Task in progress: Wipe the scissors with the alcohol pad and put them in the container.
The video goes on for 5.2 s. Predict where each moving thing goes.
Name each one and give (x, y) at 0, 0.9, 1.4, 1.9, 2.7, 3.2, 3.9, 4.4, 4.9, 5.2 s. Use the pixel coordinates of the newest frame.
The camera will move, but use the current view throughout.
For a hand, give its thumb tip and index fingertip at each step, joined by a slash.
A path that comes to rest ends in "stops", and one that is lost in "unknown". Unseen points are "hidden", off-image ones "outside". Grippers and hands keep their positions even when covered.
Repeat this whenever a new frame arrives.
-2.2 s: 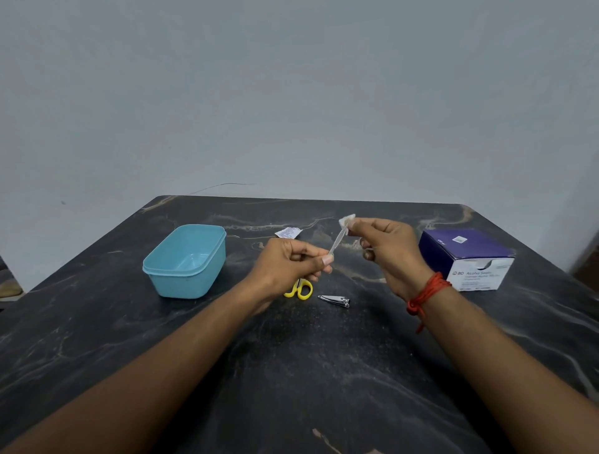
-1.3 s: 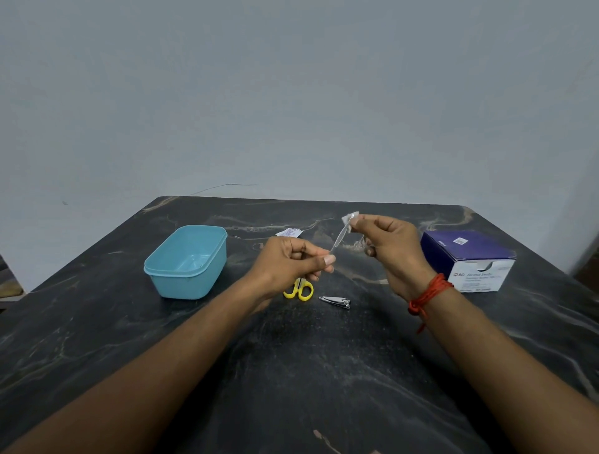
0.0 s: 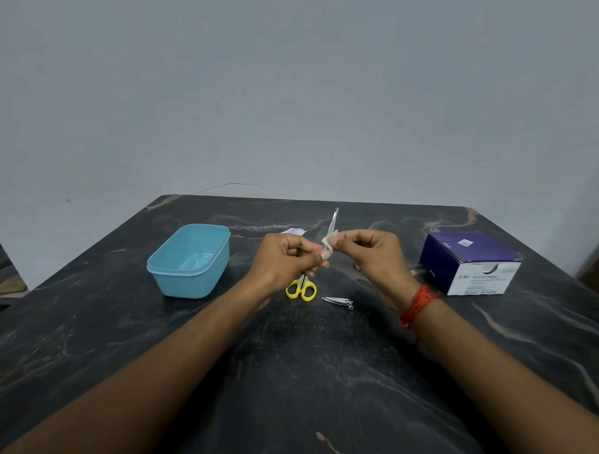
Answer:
metal tweezers: (332, 228) (341, 241) (336, 230) (346, 241) (307, 231) (313, 228) (313, 227) (303, 229) (305, 236) (310, 236)
white alcohol pad: (328, 241) (348, 220) (328, 245) (353, 222) (327, 243) (320, 254) (321, 257) (318, 258) (318, 265) (318, 258)
left hand: (325, 256)/(324, 253) (336, 266)/(331, 260) (323, 255)/(324, 248) (334, 268)/(332, 262) (306, 232)/(307, 224) (314, 234)/(312, 227) (315, 231)/(312, 226) (303, 224)/(307, 218) (309, 229)/(303, 227) (316, 234)/(308, 233)
right hand: (335, 239)/(333, 238) (354, 220)/(346, 221) (335, 243)/(329, 245) (361, 223)/(354, 224) (336, 244)/(332, 243) (324, 252)/(322, 247) (323, 253)/(319, 254) (321, 258)/(316, 258) (316, 262)/(318, 263) (317, 252)/(319, 253)

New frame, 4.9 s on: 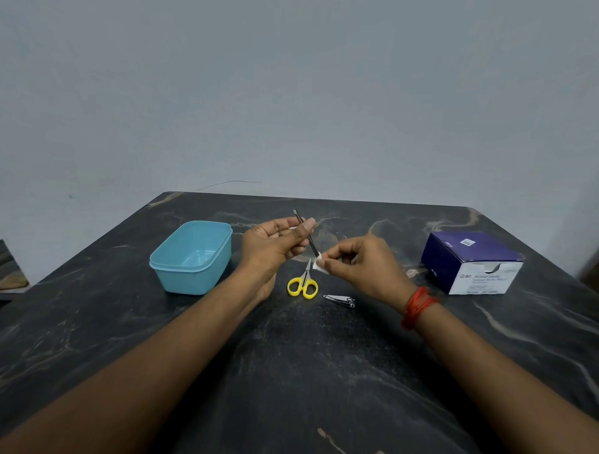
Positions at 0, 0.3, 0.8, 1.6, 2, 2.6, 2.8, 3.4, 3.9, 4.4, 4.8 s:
metal tweezers: (307, 234) (312, 233) (310, 228) (328, 254) (328, 253) (326, 255) (325, 256) (282, 219) (242, 239) (202, 259) (202, 259)
white alcohol pad: (320, 263) (320, 256) (320, 260) (331, 231) (333, 229) (331, 236) (329, 237) (341, 226) (336, 237) (338, 238) (342, 238)
left hand: (312, 226)/(305, 225) (318, 232)/(310, 231) (319, 234)/(315, 235) (336, 257)/(325, 262) (337, 259)/(327, 262) (336, 262)/(325, 264) (332, 263)/(324, 266) (282, 232)/(275, 230) (210, 242)/(195, 241) (328, 283)/(294, 280) (317, 284)/(302, 276)
right hand: (318, 260)/(320, 261) (320, 250)/(321, 251) (318, 258)/(321, 260) (337, 231)/(333, 230) (339, 228)/(335, 229) (338, 233)/(333, 233) (333, 236)/(331, 238) (350, 221)/(345, 223) (342, 233)/(338, 235) (344, 236)/(341, 235) (347, 236)/(346, 234)

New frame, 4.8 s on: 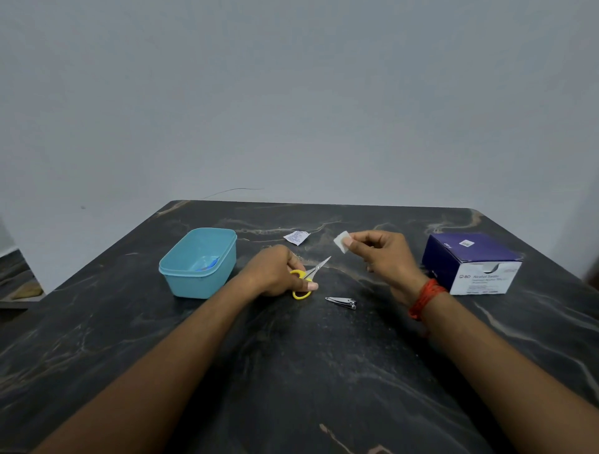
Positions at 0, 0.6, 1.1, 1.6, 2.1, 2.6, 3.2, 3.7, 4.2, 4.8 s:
white alcohol pad: (343, 242) (337, 239) (345, 240) (330, 241) (334, 241) (345, 232) (341, 234) (344, 236) (351, 230) (336, 259)
yellow-handled scissors: (308, 275) (321, 262) (324, 258) (322, 258) (328, 261) (335, 251) (333, 251) (329, 261) (326, 265) (309, 254)
left hand: (319, 287)/(304, 279) (337, 268)/(316, 260) (343, 267)/(326, 262) (340, 267)/(329, 265) (344, 270)/(330, 271) (333, 251)/(326, 255) (329, 254)/(319, 259) (324, 258)/(312, 264) (323, 258)/(313, 263) (309, 236)/(304, 242)
right hand: (347, 240)/(346, 237) (342, 237)/(344, 237) (349, 238)/(350, 241) (339, 240)/(330, 240) (335, 242)/(335, 239) (346, 233)/(351, 221) (341, 235)/(349, 220) (347, 236)/(353, 220) (352, 225)/(357, 210) (334, 255)/(329, 237)

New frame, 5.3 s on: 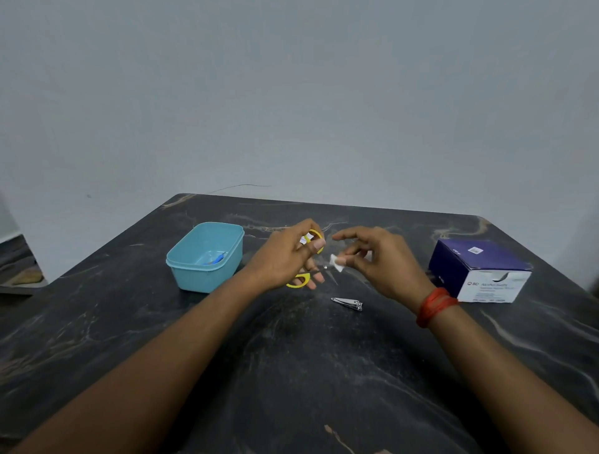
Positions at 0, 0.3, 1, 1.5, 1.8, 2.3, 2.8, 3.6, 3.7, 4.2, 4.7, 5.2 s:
white alcohol pad: (336, 262) (333, 265) (331, 268) (337, 267) (357, 230) (339, 241) (355, 229) (333, 251) (335, 256) (334, 260) (329, 266) (331, 260)
yellow-handled scissors: (316, 264) (315, 261) (316, 264) (316, 263) (336, 226) (323, 231) (321, 242) (316, 243) (317, 246) (313, 244) (316, 254) (315, 248)
left hand: (322, 238)/(320, 245) (320, 233)/(319, 240) (324, 236)/(323, 243) (323, 234)/(318, 242) (304, 208)/(326, 236) (308, 218)/(327, 236) (308, 223)/(322, 241) (309, 219)/(317, 227) (309, 222)/(317, 231) (304, 219)/(309, 232) (310, 228)/(313, 241) (307, 221)/(311, 235)
right hand: (335, 259)/(333, 238) (331, 263)/(331, 237) (329, 266)/(331, 240) (336, 264)/(338, 244) (359, 229)/(372, 219) (341, 239)/(353, 233) (361, 227)/(357, 226) (330, 250)/(337, 233) (333, 253)/(339, 236) (332, 257)/(336, 232) (326, 263)/(329, 233) (328, 257)/(331, 228)

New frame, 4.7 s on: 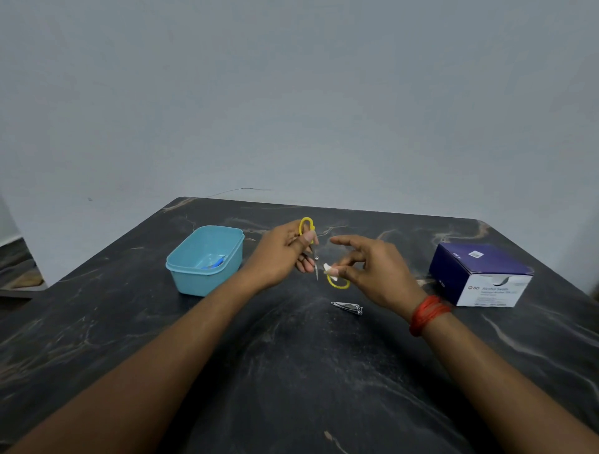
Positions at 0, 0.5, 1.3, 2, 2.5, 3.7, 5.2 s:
white alcohol pad: (329, 271) (331, 264) (342, 256) (322, 257) (321, 260) (318, 259) (355, 222)
yellow-handled scissors: (316, 258) (315, 252) (308, 252) (323, 258) (323, 262) (313, 251) (329, 247)
left hand: (310, 232)/(313, 245) (307, 225)/(311, 239) (297, 227)/(304, 230) (313, 229)/(311, 239) (311, 231)/(312, 243) (298, 222)/(301, 236) (324, 252)/(325, 254)
right hand: (325, 267)/(329, 237) (328, 261)/(331, 232) (341, 253)/(342, 252) (322, 254)/(327, 258) (319, 258)/(326, 268) (319, 261)/(324, 265) (361, 224)/(358, 223)

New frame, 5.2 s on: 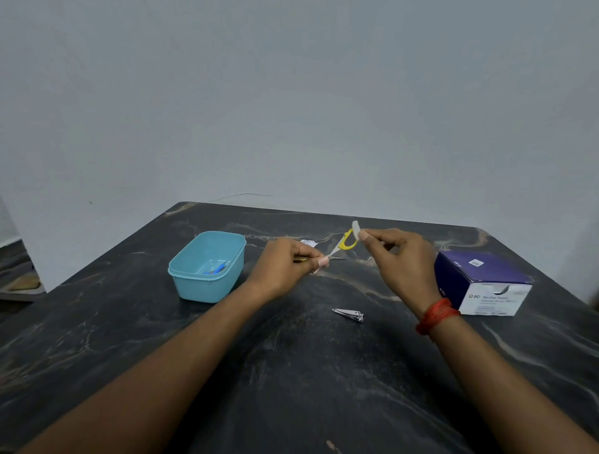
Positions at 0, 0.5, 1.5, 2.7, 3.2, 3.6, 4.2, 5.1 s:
white alcohol pad: (357, 229) (346, 257) (355, 236) (359, 246) (363, 238) (349, 250) (354, 251) (366, 238)
left hand: (326, 259)/(327, 261) (316, 255)/(318, 258) (333, 260)/(335, 262) (324, 254)/(317, 262) (321, 253)/(318, 260) (319, 256)/(321, 261) (331, 258)/(329, 264) (324, 246)/(323, 248)
right hand: (363, 232)/(360, 231) (351, 260)/(347, 256) (356, 237)/(350, 240) (356, 245)/(359, 245) (366, 239)/(366, 233) (362, 252)/(354, 251) (351, 251)/(349, 250) (365, 239)/(363, 240)

